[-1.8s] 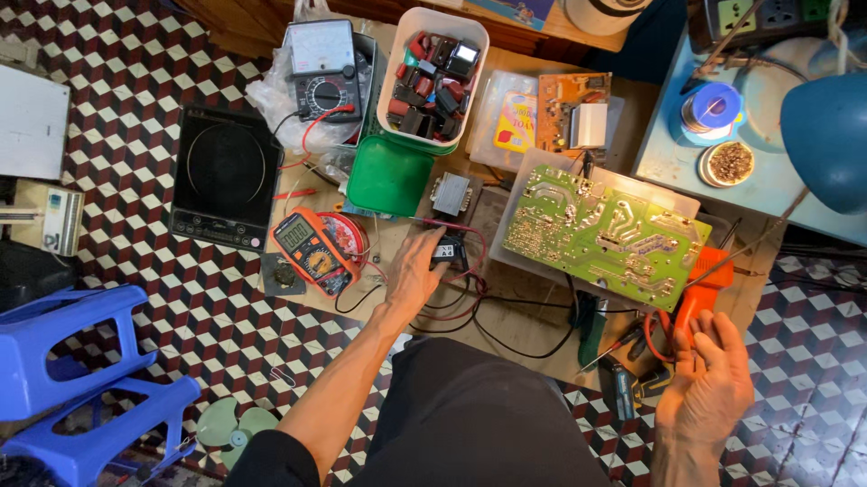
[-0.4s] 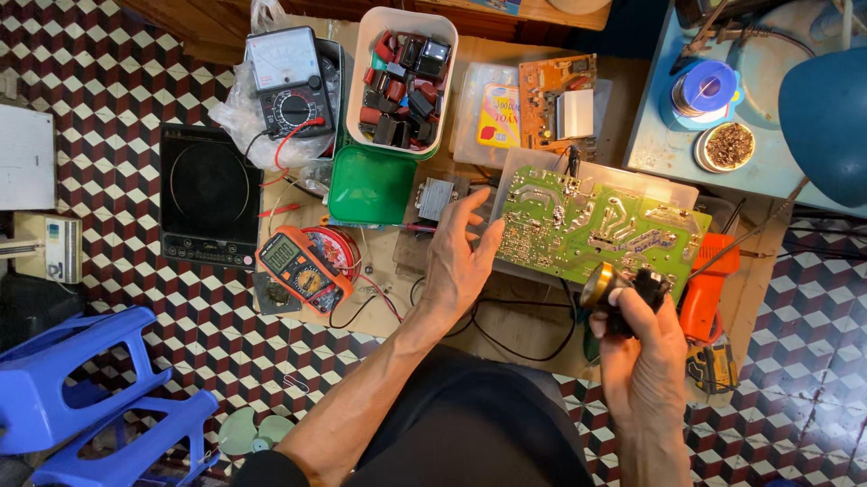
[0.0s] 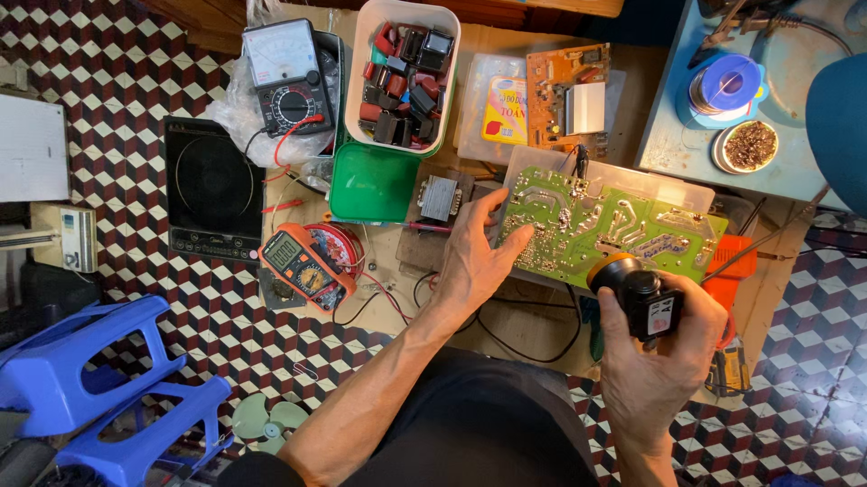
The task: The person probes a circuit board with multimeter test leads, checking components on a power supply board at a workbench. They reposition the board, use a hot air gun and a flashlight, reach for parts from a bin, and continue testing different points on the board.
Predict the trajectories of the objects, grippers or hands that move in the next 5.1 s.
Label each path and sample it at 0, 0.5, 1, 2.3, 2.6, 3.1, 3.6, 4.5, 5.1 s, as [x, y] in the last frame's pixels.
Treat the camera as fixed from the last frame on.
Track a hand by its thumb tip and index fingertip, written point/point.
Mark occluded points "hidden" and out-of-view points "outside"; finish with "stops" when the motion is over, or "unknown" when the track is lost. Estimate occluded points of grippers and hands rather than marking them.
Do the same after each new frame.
black flashlight with gold rim: [637, 294] [558, 299] [552, 294] [571, 286] [580, 288] [564, 289] [555, 291] [566, 293] [569, 294]
right hand: [602, 295]/[662, 278] [535, 325]/[565, 275] [533, 320]/[559, 271] [544, 299]/[586, 261] [550, 295]/[595, 258] [538, 302]/[578, 262] [532, 306]/[564, 264] [544, 310]/[577, 270] [545, 308]/[584, 273]

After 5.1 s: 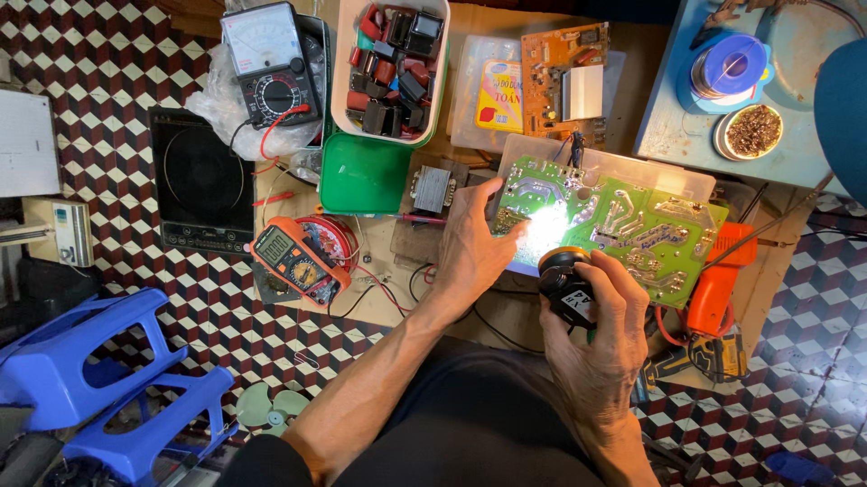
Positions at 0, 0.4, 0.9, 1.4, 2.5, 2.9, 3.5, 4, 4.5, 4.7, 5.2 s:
black flashlight with gold rim: [569, 285] [560, 285] [570, 291] [610, 358] [581, 324] stops
green circuit board with large heatsink: [608, 231] [609, 232] [609, 230] [609, 230] [609, 230] [607, 212] [598, 233] [608, 235] [621, 194] [597, 196] [590, 204]
left hand: [527, 229]/[498, 180] [522, 227]/[497, 180] [494, 219]/[479, 179] [454, 242]/[446, 205] [475, 223]/[484, 190] [485, 203]/[492, 177] [472, 217]/[481, 193] [472, 230]/[480, 198] [476, 159]/[474, 164] [490, 149]/[479, 166] [499, 167]/[488, 186]
right hand: [544, 300]/[584, 265] [536, 300]/[575, 263] [548, 305]/[590, 265] [582, 353]/[638, 332] [673, 331]/[682, 317] [701, 247]/[700, 234] [706, 267]/[715, 242] [741, 262]/[728, 239] [802, 230]/[778, 222] [728, 199]/[718, 196] [705, 192]/[701, 192]

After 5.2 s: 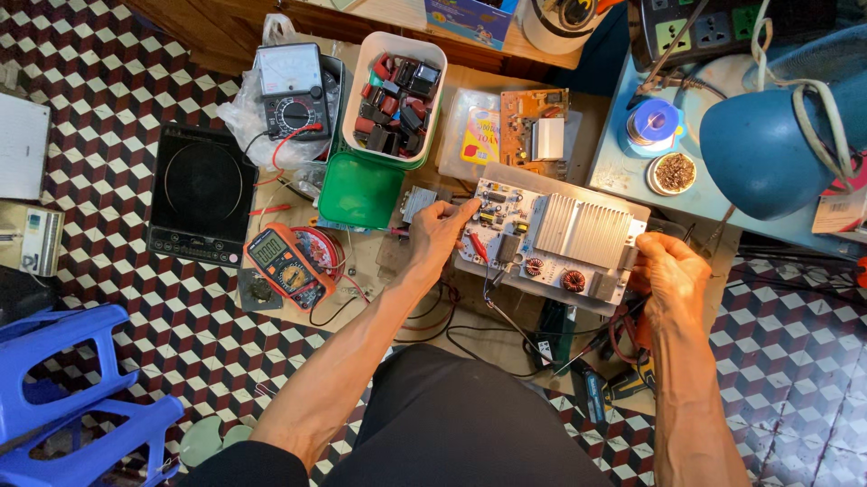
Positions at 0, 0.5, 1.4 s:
left hand: [476, 202]/[466, 219] [478, 203]/[461, 219] [387, 268]/[391, 291]
right hand: [643, 237]/[641, 238] [650, 238]/[640, 234] [585, 388]/[571, 381]

